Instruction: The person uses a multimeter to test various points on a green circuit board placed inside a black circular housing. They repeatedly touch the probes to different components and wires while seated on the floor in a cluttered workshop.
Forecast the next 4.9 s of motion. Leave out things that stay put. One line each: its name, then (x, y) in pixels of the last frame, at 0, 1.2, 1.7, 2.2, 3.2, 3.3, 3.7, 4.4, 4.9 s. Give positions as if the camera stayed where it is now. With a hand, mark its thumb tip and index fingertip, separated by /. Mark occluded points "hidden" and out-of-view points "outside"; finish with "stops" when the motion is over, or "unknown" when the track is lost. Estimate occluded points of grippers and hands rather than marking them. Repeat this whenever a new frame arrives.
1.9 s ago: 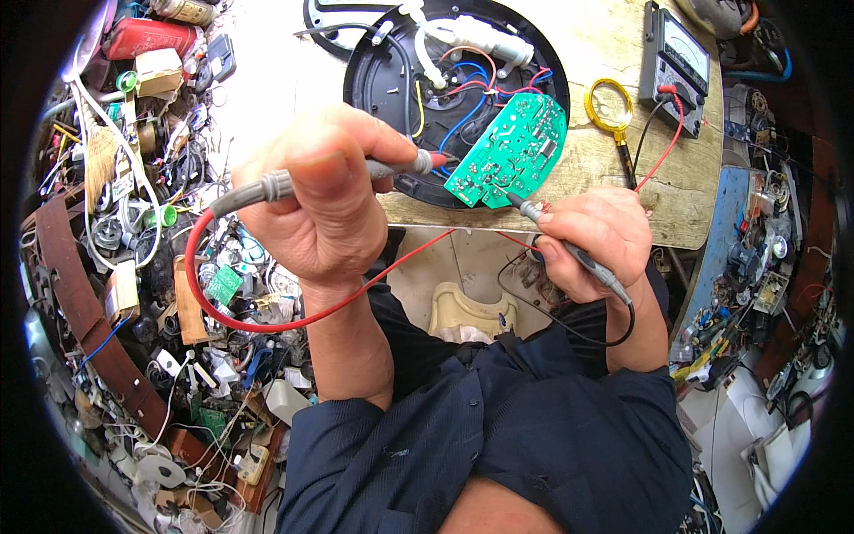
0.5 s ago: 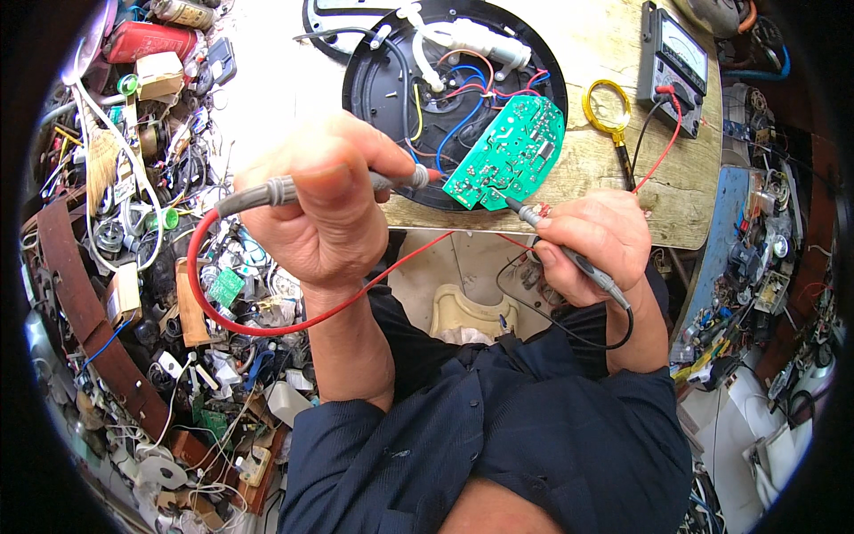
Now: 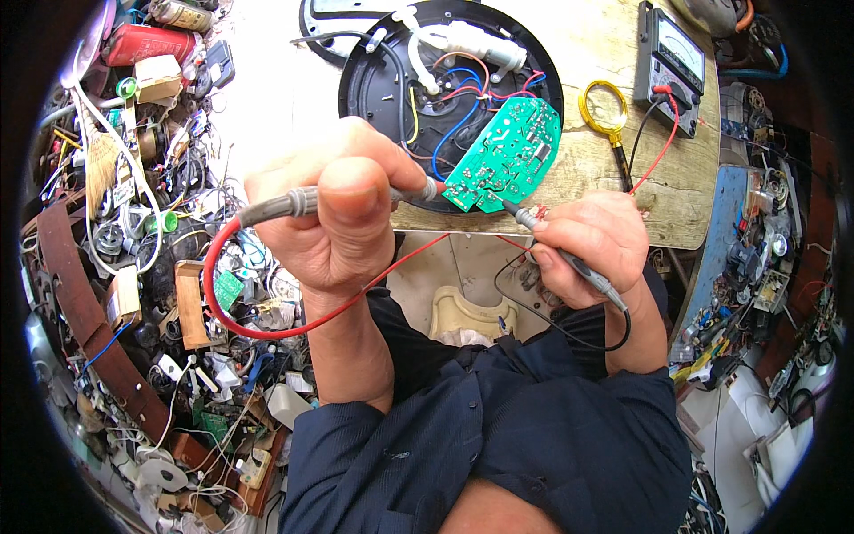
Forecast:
gray test probe with red lead: (344, 196) (352, 195) (357, 194) (357, 195) stops
left hand: (362, 183)/(416, 172) (385, 167)/(417, 174) (393, 174)/(420, 172) unknown
right hand: (542, 239)/(544, 229) (541, 241)/(543, 231) (540, 243)/(543, 231) (539, 257)/(545, 237) (534, 241)/(537, 231) stops

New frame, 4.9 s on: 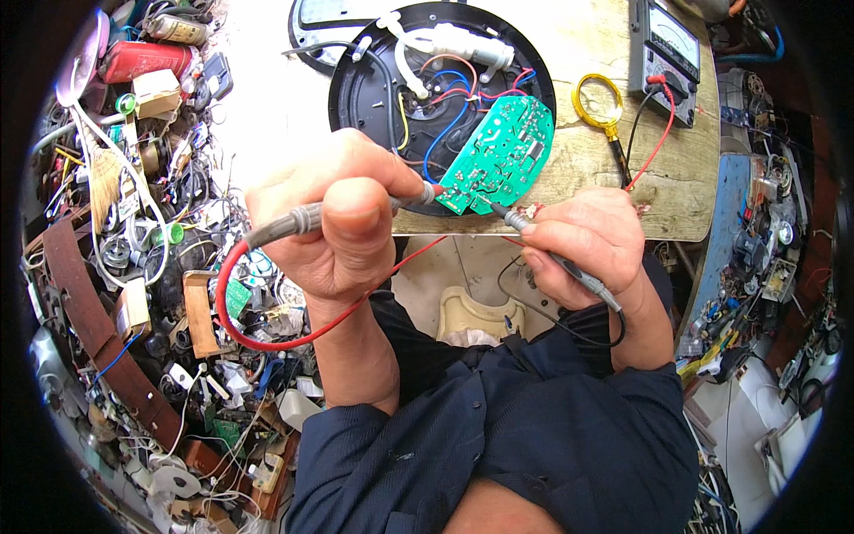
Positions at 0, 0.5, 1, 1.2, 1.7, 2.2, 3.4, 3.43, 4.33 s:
gray test probe with red lead: (344, 211) (350, 209) (362, 203) (366, 201) (374, 197) (383, 190) (383, 185) stops
gray test probe with black lead: (554, 255) (556, 256) (559, 255) (560, 255) (559, 255) (555, 253) (550, 230) (550, 230) (562, 248)
left hand: (357, 206)/(409, 183) (366, 198)/(415, 179) (382, 191)/(423, 176) (390, 183)/(426, 175) (408, 173)/(432, 172) (435, 158)/(435, 170) (452, 152)/(430, 170) stops
right hand: (534, 242)/(535, 233) (534, 241)/(538, 233) (536, 244)/(539, 232) (538, 241)/(541, 233) (539, 240)/(543, 232) (535, 239)/(539, 232) (530, 220)/(532, 207) (530, 219)/(532, 206) (540, 235)/(544, 227)

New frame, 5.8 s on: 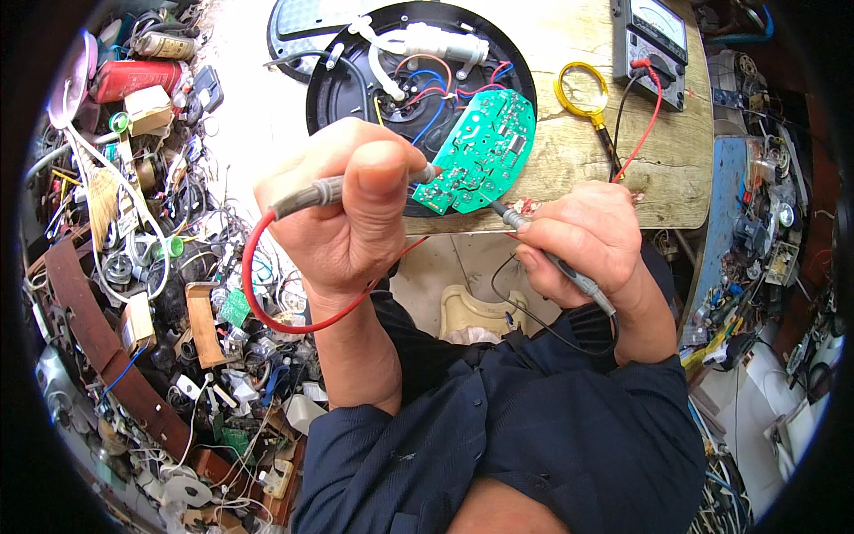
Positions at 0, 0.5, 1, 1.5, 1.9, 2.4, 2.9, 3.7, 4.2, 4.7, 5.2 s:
gray test probe with red lead: (359, 186) (362, 185) (362, 187) (359, 188) (359, 189) (364, 186) (365, 186) (364, 188) (366, 190) (353, 187) (339, 193)
gray test probe with black lead: (550, 255) (552, 254) (551, 255) (547, 256) (544, 256) (552, 255) (555, 253) (555, 253) (554, 253) (557, 252) (559, 241)
left hand: (380, 167)/(411, 165) (391, 151)/(413, 165) (388, 162)/(415, 164) (403, 158)/(414, 165) (402, 153)/(413, 165) (399, 158)/(416, 165) (390, 151)/(417, 165) (386, 151)/(415, 165) (405, 151)/(418, 166) (392, 150)/(408, 153) (354, 158)/(392, 160)

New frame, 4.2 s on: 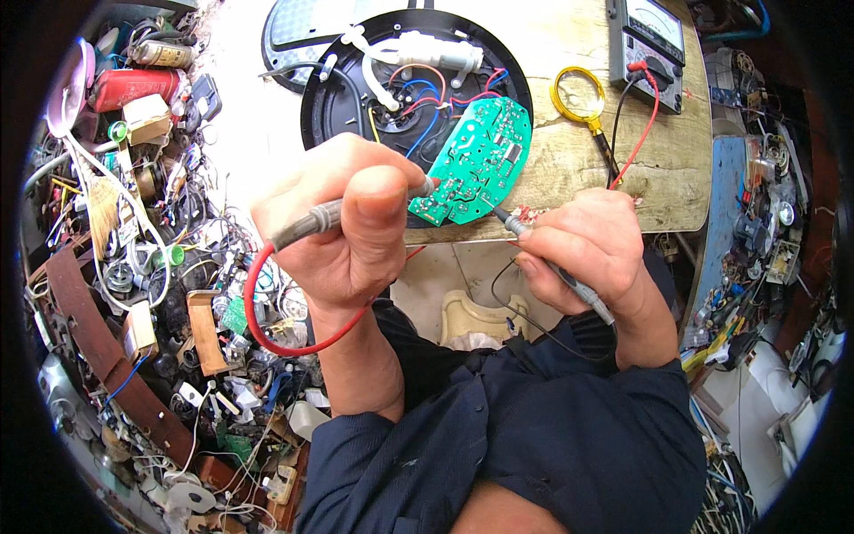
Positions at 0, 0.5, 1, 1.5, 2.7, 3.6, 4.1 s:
gray test probe with red lead: (358, 208) (345, 205) (331, 212) (321, 228) (338, 217) (351, 208) (333, 165)
gray test probe with black lead: (551, 263) (554, 262) (556, 250) (573, 244) (662, 264) (601, 277) (595, 282)
green circuit board: (476, 163) (476, 163) (476, 163) (476, 163) (476, 163) (476, 163) (463, 120)
left hand: (394, 172)/(411, 180) (381, 171)/(401, 167) (339, 186)/(385, 174) (316, 213)/(373, 180) (372, 190)/(365, 182) (374, 182)/(375, 179) (370, 153)/(364, 141)
right hand: (528, 247)/(533, 239) (535, 248)/(539, 238) (539, 242)/(540, 230) (549, 238)/(555, 222) (641, 239)/(655, 238) (579, 264)/(599, 269) (574, 268)/(594, 274)

